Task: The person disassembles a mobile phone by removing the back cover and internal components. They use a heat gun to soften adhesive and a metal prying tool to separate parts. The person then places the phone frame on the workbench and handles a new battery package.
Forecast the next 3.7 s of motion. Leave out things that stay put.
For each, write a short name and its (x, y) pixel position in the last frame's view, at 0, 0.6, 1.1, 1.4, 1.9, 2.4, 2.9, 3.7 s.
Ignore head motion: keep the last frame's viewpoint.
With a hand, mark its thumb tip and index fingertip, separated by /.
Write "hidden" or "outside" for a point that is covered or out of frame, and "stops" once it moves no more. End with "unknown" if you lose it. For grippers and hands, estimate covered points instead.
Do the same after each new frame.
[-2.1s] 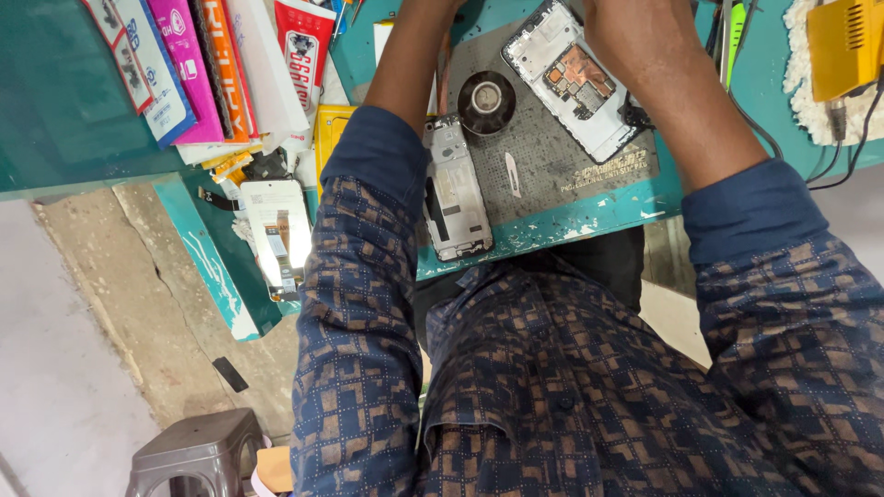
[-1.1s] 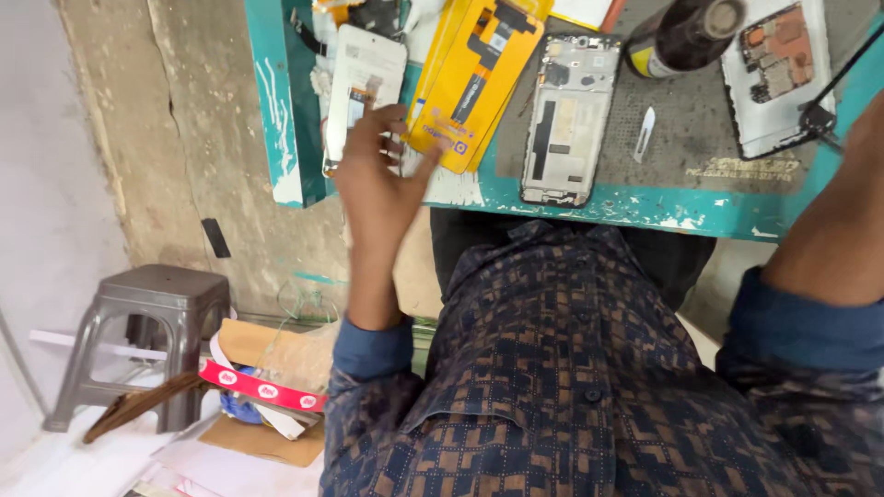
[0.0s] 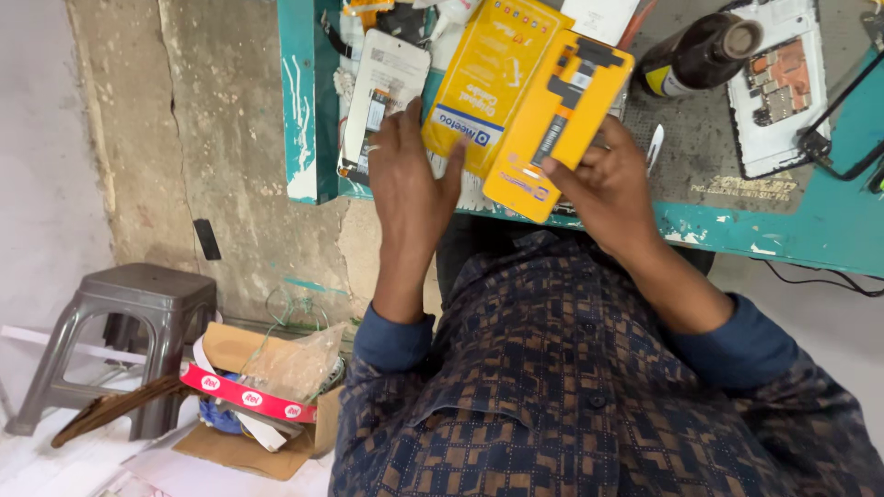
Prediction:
yellow-backed replacement phone screen: (559, 127) (596, 155) (603, 162) (592, 169) (584, 164) (611, 165) (548, 121) (494, 110)
yellow Meetoo packaging sleeve: (495, 80) (505, 80) (447, 126) (496, 91) (506, 154) (511, 173) (485, 114) (500, 139)
left hand: (469, 144)/(417, 96) (469, 138)/(428, 109) (451, 123)/(420, 116) (507, 131)/(482, 59) (573, 172)/(531, 68) (545, 176)/(517, 97) (480, 77)/(476, 63) (482, 104)/(423, 45)
right hand: (545, 161)/(564, 113) (580, 197)/(597, 147) (584, 210)/(600, 156) (576, 214)/(589, 157) (571, 212)/(581, 156) (595, 218)/(610, 165) (558, 165)/(583, 90) (856, 128)/(883, 112)

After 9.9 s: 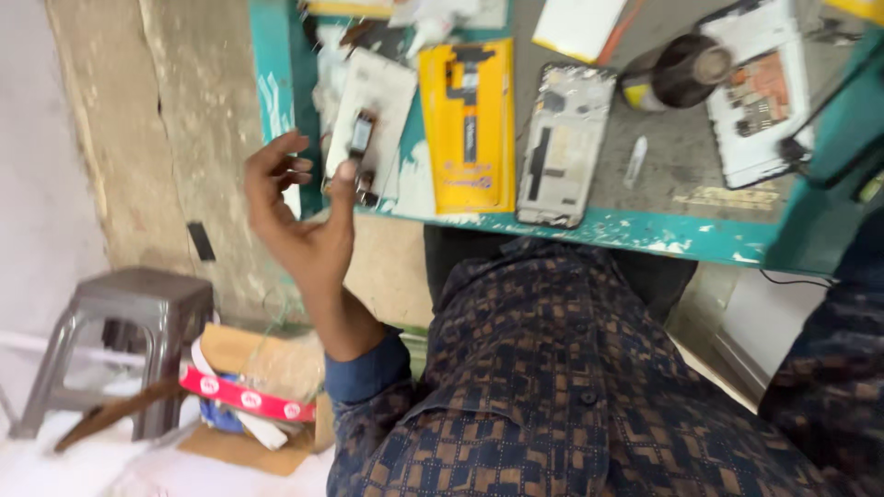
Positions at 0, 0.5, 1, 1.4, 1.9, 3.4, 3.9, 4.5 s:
left hand: (354, 160)/(302, 137) (396, 162)/(369, 133) (390, 150)/(354, 123) (396, 148)/(361, 124) (496, 181)/(435, 125) unknown

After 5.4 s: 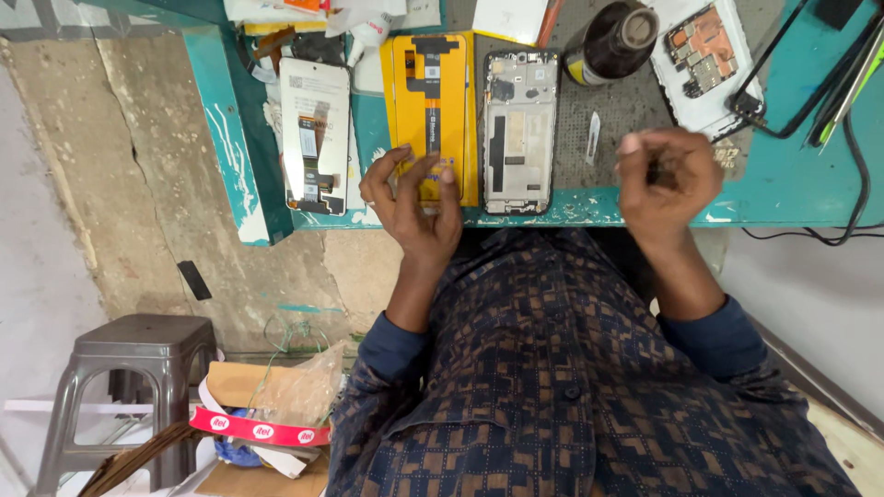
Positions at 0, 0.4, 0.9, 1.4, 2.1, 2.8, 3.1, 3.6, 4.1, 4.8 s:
silver phone frame with black rim: (521, 131) (520, 130) (530, 130) (486, 164) (553, 234) (574, 250) stops
dark brown bottle: (609, 44) (609, 44) (609, 44) (609, 44) (745, 38) (727, 49) (722, 53) (718, 56) (721, 70) (720, 68)
left hand: (445, 166)/(437, 158) (464, 150)/(450, 139) (475, 182)/(441, 135) (504, 188)/(512, 119) (571, 279)/(596, 162) (581, 292)/(616, 190) (581, 287)/(622, 194) (574, 290)/(623, 191) (570, 293)/(619, 199) (572, 296)/(628, 192)
right hand: (622, 142)/(642, 141) (506, 236)/(515, 197) (521, 233)/(532, 201) (575, 170)/(621, 137) (677, 59)/outside (696, 108)/(673, 112) (687, 119)/(661, 113) (685, 104)/(648, 104) (675, 109)/(655, 112) (678, 108)/(655, 107)

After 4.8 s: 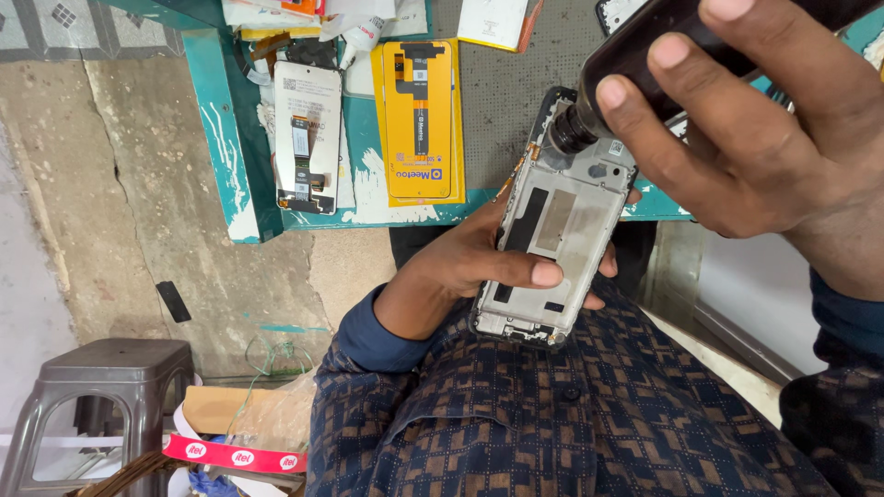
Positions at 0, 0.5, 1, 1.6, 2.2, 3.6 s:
dark brown bottle: (677, 48) (668, 57) (671, 54) (673, 58) (668, 64) (671, 71)
right hand: (644, 93)/(623, 88) (635, 101)/(611, 102) (633, 96)/(616, 87) (639, 100)/(618, 92) (631, 109)/(612, 101) (641, 106)/(616, 106)

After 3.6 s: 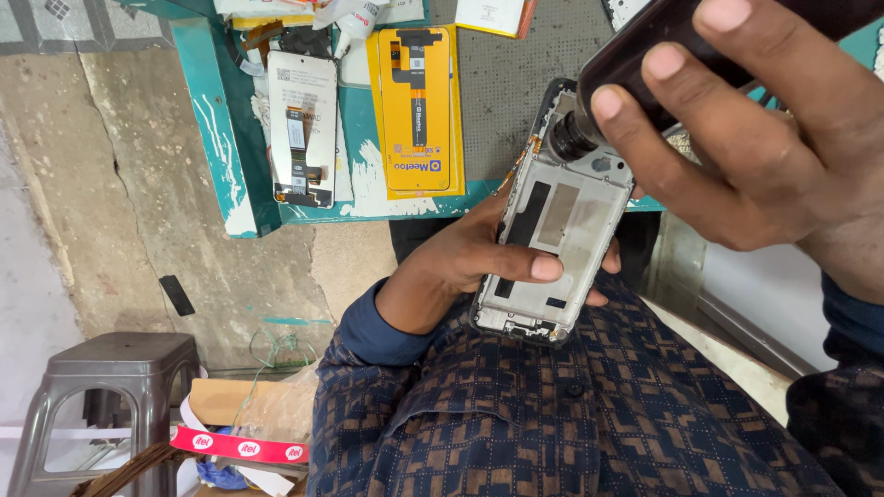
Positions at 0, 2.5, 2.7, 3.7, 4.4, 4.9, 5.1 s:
silver phone frame with black rim: (554, 215) (465, 197) stops
small metal scalpel blade: hidden (570, 125) (570, 125) (569, 123) (553, 132) (575, 132) hidden
left hand: (556, 267)/(599, 171) (476, 240)/(493, 154) (473, 235)/(490, 146) (474, 240)/(490, 153) (474, 243)/(488, 154) stops

